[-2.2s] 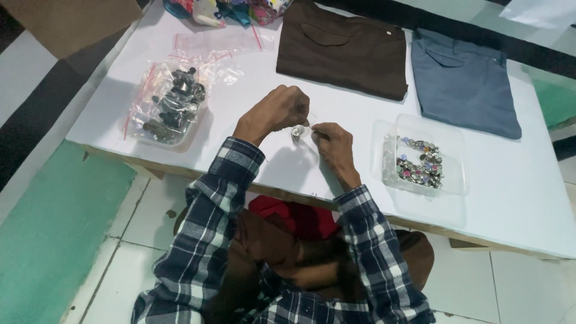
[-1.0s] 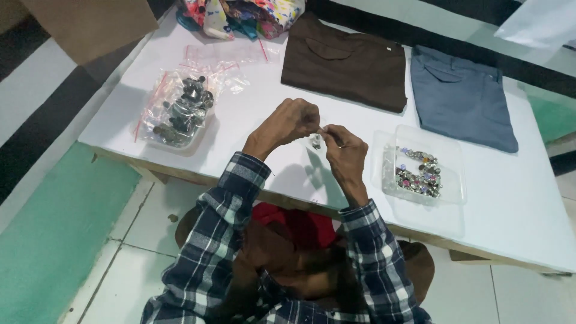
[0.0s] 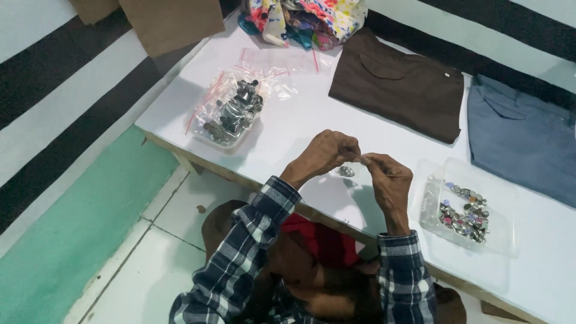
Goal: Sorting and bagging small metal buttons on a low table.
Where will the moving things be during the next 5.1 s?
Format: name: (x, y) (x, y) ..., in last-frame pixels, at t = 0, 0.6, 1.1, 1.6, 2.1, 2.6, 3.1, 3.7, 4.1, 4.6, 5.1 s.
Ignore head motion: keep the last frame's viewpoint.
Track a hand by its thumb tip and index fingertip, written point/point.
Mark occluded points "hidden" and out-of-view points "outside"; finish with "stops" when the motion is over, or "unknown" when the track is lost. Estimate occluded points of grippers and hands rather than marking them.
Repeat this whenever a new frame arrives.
small clear zip bag of metal buttons: (348, 168) (332, 132) (242, 101) (234, 101) stops
left hand: (357, 158)/(360, 157) (327, 110)/(328, 107) (217, 87)/(213, 89) (209, 86)/(208, 76) (210, 82)/(204, 73) (203, 78)/(195, 68) (293, 92)/(294, 80) (439, 196)/(452, 200) (442, 192)/(439, 195) (440, 197)/(447, 197) (448, 191)/(449, 196)
right hand: (364, 158)/(361, 155) (334, 137)/(337, 124) (248, 99)/(258, 84) (242, 108)/(243, 97) (244, 109)/(248, 96) (254, 111)/(260, 97) (340, 121)/(345, 109) (462, 209)/(455, 203) (456, 210)/(451, 202) (480, 198)/(474, 186) (465, 214)/(456, 206)

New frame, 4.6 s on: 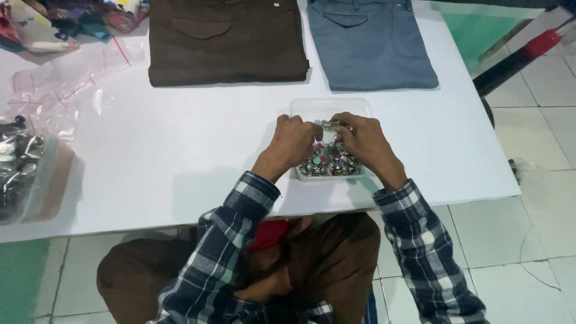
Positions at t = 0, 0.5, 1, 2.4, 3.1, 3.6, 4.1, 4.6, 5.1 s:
pair of dark and silver buttons: hidden hidden hidden (335, 125) (334, 124) (270, 133) (239, 139) (235, 137) (233, 138)
left hand: (310, 142)/(317, 139) (308, 137)/(314, 139) (316, 135)/(321, 137) (326, 128)/(331, 121) (327, 128)/(331, 120) (270, 141)/(268, 127) (234, 144)/(236, 135) stops
right hand: (337, 129)/(330, 119) (338, 148)/(330, 144) (340, 137)/(336, 134) (337, 124)/(332, 125) (333, 128)/(329, 121) (278, 134)/(269, 114) (245, 138)/(243, 133) (241, 139)/(239, 132) (239, 140)/(239, 133)

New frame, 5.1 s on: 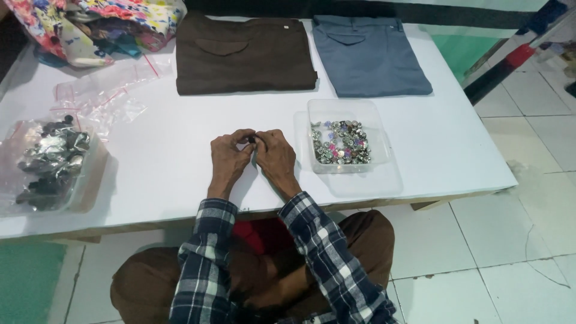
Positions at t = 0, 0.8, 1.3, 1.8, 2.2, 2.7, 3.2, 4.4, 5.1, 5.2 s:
pair of dark metal buttons: hidden hidden hidden hidden hidden hidden (349, 119) (256, 151) stops
left hand: (256, 144)/(255, 132) (330, 123)/(338, 115) (339, 125)/(340, 128) (337, 122)/(343, 116) (333, 122)/(339, 115) (331, 123)/(338, 118) (350, 125)/(354, 114) (249, 156)/(252, 149) (248, 155)/(242, 133) (249, 154)/(243, 133)
right hand: (258, 140)/(257, 134) (341, 142)/(334, 136) (360, 132)/(354, 133) (363, 133)/(357, 130) (352, 134)/(345, 131) (352, 139)/(348, 136) (352, 120)/(352, 116) (260, 156)/(257, 148) (259, 153)/(263, 136) (259, 153)/(262, 136)

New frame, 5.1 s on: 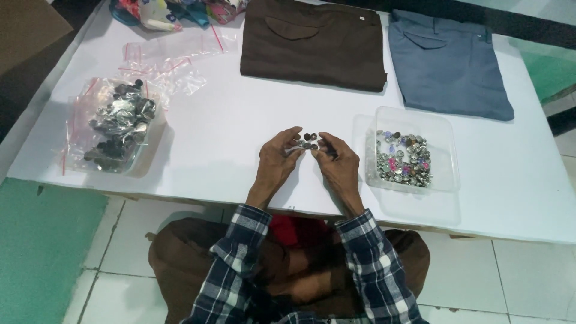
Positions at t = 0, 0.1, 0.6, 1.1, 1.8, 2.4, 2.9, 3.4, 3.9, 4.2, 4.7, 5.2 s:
left hand: (302, 151)/(301, 127) (303, 150)/(302, 127) (334, 145)/(335, 131) (386, 147)/(406, 144) (401, 148)/(411, 132) (392, 147)/(407, 139) (394, 148)/(409, 140) (399, 152)/(410, 140) (407, 151)/(410, 140) (401, 149)/(404, 148) (399, 147)/(401, 151) (396, 139)/(403, 141)
right hand: (314, 151)/(321, 134) (313, 151)/(320, 134) (349, 160)/(354, 148) (410, 152)/(398, 148) (420, 146)/(414, 139) (426, 156)/(418, 151) (428, 141)/(420, 139) (425, 138)/(419, 142) (411, 142)/(407, 154) (410, 147)/(402, 154) (411, 157)/(399, 146) (433, 149)/(417, 141)

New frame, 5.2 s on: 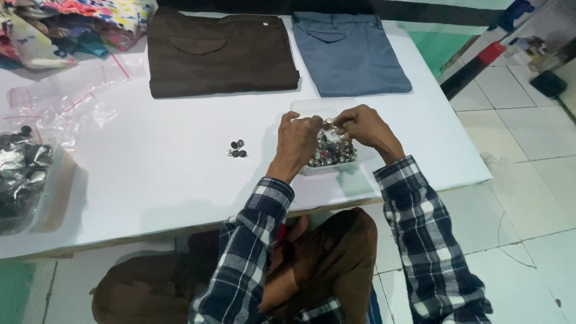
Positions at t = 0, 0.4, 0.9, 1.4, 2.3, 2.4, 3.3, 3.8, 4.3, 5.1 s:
small bunch of silver buttons: hidden hidden hidden hidden hidden hidden (326, 127) (328, 117) (242, 164) (237, 161)
left hand: (313, 127)/(320, 128) (314, 128)/(319, 126) (314, 128)/(319, 127) (313, 127)/(319, 128) (313, 130)/(320, 126) (313, 128)/(320, 126) (318, 126)/(322, 122) (324, 122)/(326, 114) (240, 171)/(238, 163) (230, 169)/(225, 155)
right hand: (345, 129)/(332, 126) (326, 135)/(321, 129) (335, 134)/(329, 132) (332, 126)/(330, 124) (325, 141)/(322, 139) (322, 144)/(322, 143) (327, 130)/(325, 122) (328, 120)/(330, 108) (243, 169)/(240, 160) (242, 167)/(242, 151)

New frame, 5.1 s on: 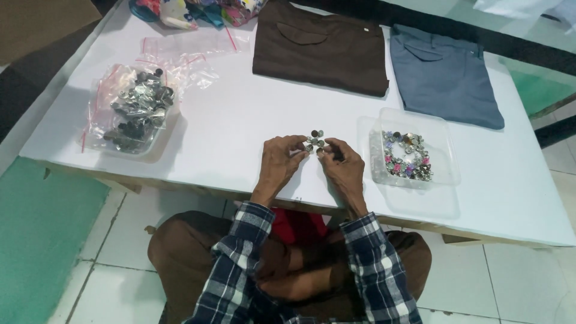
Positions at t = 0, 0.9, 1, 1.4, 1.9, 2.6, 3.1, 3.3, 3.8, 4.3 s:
left hand: (307, 154)/(307, 139) (308, 153)/(310, 142) (307, 153)/(309, 142) (308, 155)/(310, 146) (310, 158)/(311, 147) (304, 134)/(313, 125) (311, 133)/(312, 132) stops
right hand: (321, 156)/(324, 140) (315, 152)/(319, 138) (317, 152)/(322, 140) (316, 155)/(320, 145) (318, 158)/(321, 147) (328, 137)/(326, 125) (322, 140)/(323, 135) (322, 138)/(320, 127) (319, 139)/(317, 132) (318, 139)/(316, 132)

